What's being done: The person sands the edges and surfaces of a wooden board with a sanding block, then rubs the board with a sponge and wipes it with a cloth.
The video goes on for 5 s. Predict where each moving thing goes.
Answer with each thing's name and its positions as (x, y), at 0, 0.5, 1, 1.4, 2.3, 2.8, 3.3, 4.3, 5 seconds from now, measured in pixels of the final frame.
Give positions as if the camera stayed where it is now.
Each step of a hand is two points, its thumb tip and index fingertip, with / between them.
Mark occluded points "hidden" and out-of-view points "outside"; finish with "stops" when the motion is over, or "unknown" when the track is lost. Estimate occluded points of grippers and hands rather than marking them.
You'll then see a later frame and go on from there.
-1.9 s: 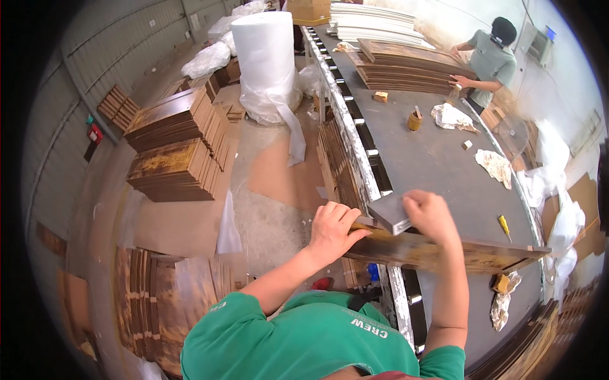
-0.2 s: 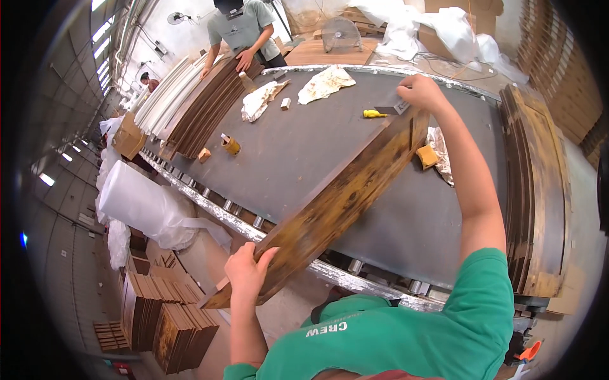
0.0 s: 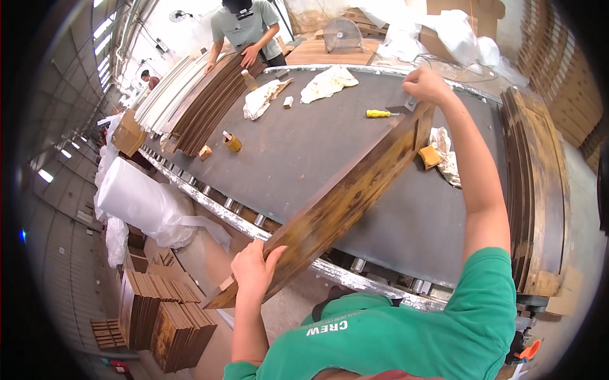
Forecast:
rustic brown wooden board: (337, 199) (335, 203) (334, 203) (332, 203) (331, 203) (332, 202) (333, 207) (328, 218) (330, 218)
gray sanding block: (403, 104) (401, 108) (398, 108) (406, 87) (413, 107) (411, 106) (425, 221) stops
left hand: (283, 249)/(262, 255) (284, 249)/(264, 255) (284, 249)/(265, 255) (284, 248)/(266, 252) (284, 248)/(265, 254) (286, 248)/(265, 254) (288, 248)/(269, 253) (294, 243)/(276, 248) (295, 244)/(277, 250)
right hand: (407, 88)/(406, 86) (409, 89)/(410, 88) (406, 91)/(407, 88) (417, 81)/(419, 79) (424, 100)/(424, 95) (427, 106)/(428, 95) (438, 174)/(441, 171) (411, 106)/(418, 106) (413, 106)/(418, 106)

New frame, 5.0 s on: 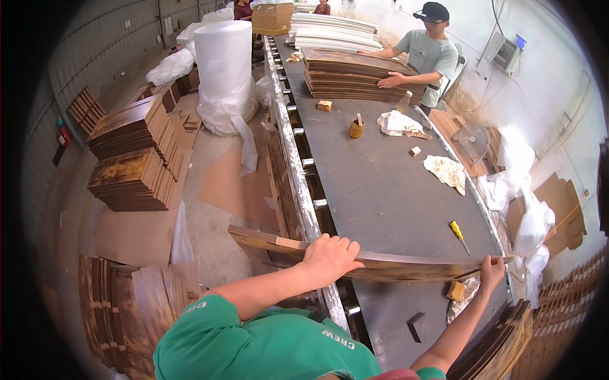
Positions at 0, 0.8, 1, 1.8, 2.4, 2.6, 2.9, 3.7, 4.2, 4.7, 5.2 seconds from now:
rustic brown wooden board: (385, 268) (383, 266) (384, 268) (383, 267) (372, 264) stops
left hand: (361, 265)/(347, 255) (361, 265)/(347, 254) (361, 266)/(348, 254) (361, 266)/(348, 255) (285, 251)/(270, 238) (289, 253)/(269, 238) (296, 246)/(269, 235) (300, 251)/(296, 238) (304, 255)/(303, 242) (299, 264)/(297, 260) (305, 249)/(297, 239)
right hand: (489, 258)/(490, 261) (489, 255)/(490, 264) (489, 255)/(488, 263) (488, 257)/(486, 257) (495, 255)/(495, 258) (495, 249)/(495, 254) stops

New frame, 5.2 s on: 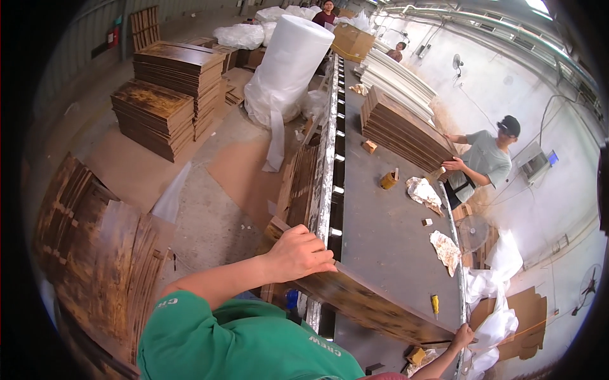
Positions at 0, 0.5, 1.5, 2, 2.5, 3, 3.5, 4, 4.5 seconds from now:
left hand: (329, 269)/(327, 258) (333, 265)/(324, 258) (334, 268)/(331, 257) (334, 271)/(333, 260) (321, 263)/(322, 253) (327, 259)/(325, 245) (327, 266)/(327, 255) (330, 275)/(334, 254) (325, 299)/(345, 273)

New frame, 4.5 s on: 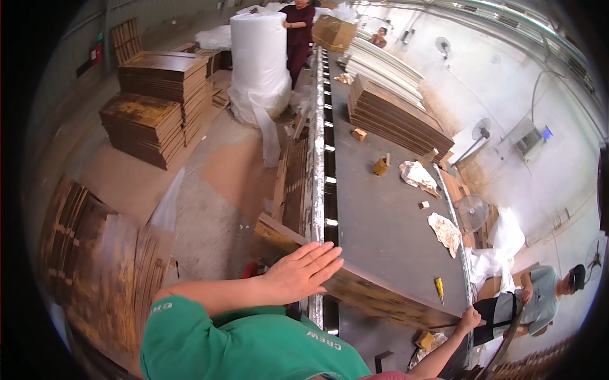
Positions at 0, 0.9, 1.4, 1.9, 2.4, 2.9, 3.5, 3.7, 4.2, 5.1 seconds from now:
rustic brown wooden board: (357, 291) (362, 291) (362, 291) (362, 291) (362, 291) (362, 290) (363, 290) (363, 291) (361, 290) (371, 298)
left hand: (324, 290)/(340, 262) (301, 226)/(292, 221) (298, 225)/(293, 221) (299, 225)/(293, 222) (299, 225)/(292, 223) (298, 226)/(292, 223) (300, 225)/(294, 223) (301, 227)/(293, 223) (287, 222)/(280, 221) (319, 263)/(323, 250)

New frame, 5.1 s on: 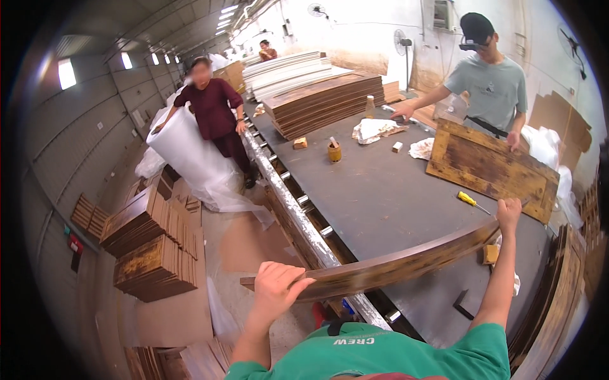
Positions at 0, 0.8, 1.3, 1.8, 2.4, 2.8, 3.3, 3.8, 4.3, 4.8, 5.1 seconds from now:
rustic brown wooden board: (390, 270) (387, 267) (382, 269) (384, 269) (392, 267) (391, 268) (391, 266) (401, 263) (389, 267) stops
left hand: (308, 281)/(301, 270) (303, 280)/(297, 268) (271, 280)/(268, 275) (302, 274)/(286, 264) (328, 275)/(309, 269) (329, 277)/(309, 270) (329, 274)/(308, 271) (272, 236)/(246, 206) (291, 275)/(278, 271) (284, 265)/(276, 276) (283, 264)/(274, 279)

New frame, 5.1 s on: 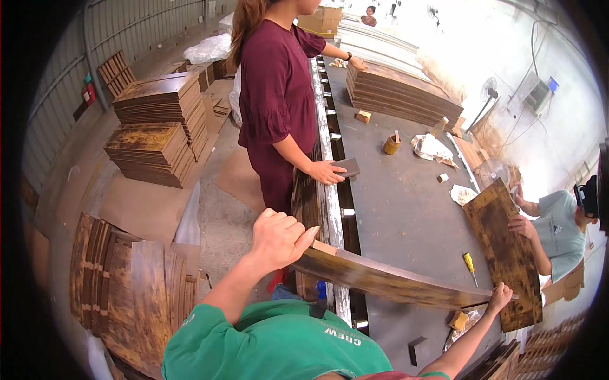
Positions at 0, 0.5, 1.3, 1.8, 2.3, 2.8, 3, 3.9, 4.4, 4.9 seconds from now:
rustic brown wooden board: (386, 281) (386, 277) (385, 279) (384, 279) (402, 271) (400, 274) (404, 271) (408, 270) (404, 264) (403, 263)
gray sanding block: (418, 351) (418, 351) (418, 351) (418, 351) (418, 351) (418, 351) (419, 345) (495, 315) (508, 329) (508, 329)
left hand: (313, 230)/(295, 239) (304, 235)/(315, 210) (304, 263)/(309, 291) (214, 351)/(170, 366) (266, 195)/(276, 181) (276, 182)/(277, 183) (278, 182)/(277, 181) (279, 191)/(272, 197) (281, 180)/(273, 189) (282, 178)/(274, 187)
right hand: (501, 284)/(496, 293) (500, 284)/(495, 294) (504, 286)/(500, 293) (503, 283)/(498, 291) (506, 269)/(506, 271) (450, 341)/(455, 341) (407, 353)/(426, 348) (466, 328)/(470, 328) (450, 332)/(452, 332) (450, 324)/(455, 325)

